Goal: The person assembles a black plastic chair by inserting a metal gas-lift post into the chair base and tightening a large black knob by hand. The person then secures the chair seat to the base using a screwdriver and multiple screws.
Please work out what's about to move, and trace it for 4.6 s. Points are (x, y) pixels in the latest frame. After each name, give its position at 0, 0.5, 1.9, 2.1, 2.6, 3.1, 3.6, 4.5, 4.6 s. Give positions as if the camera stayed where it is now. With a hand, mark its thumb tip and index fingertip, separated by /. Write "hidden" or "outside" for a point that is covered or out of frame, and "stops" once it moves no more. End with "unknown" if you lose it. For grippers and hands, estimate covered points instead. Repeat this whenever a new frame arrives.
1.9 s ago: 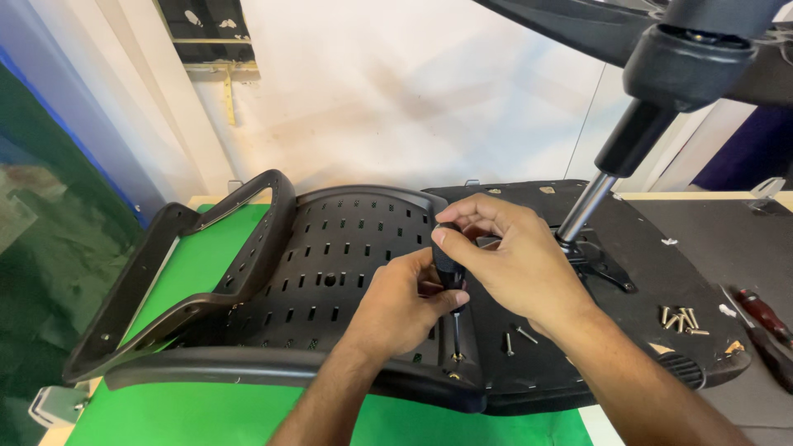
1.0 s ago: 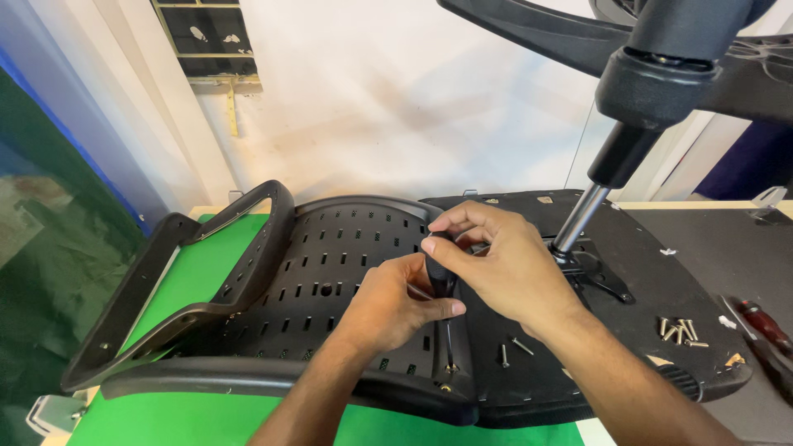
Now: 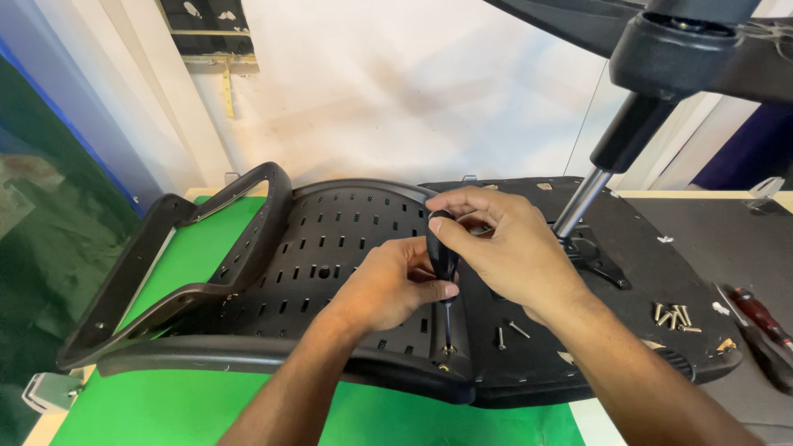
left hand: (454, 293)/(449, 280) (454, 289)/(448, 276) (470, 283)/(439, 278) (467, 275)/(454, 257) (463, 280)/(435, 269) (458, 284)/(430, 272) stops

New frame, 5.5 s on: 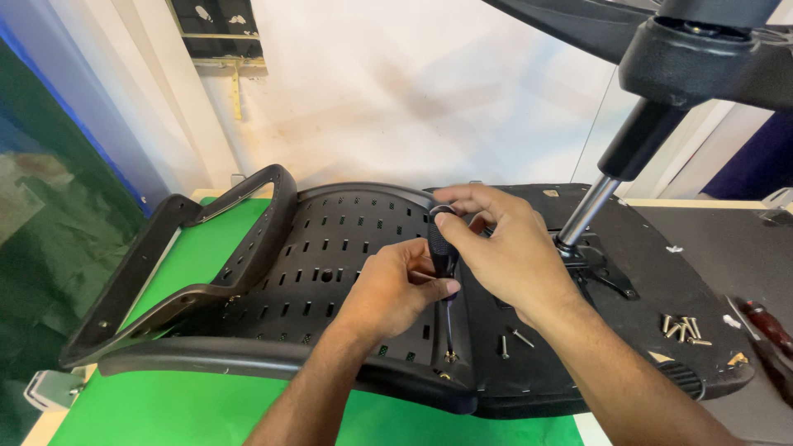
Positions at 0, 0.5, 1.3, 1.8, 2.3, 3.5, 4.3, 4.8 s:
left hand: (455, 287)/(448, 274) (456, 289)/(453, 276) (464, 285)/(438, 277) (453, 289)/(429, 286) (457, 285)/(448, 272) (458, 284)/(452, 269) (453, 284)/(435, 278) (449, 283)/(433, 274)

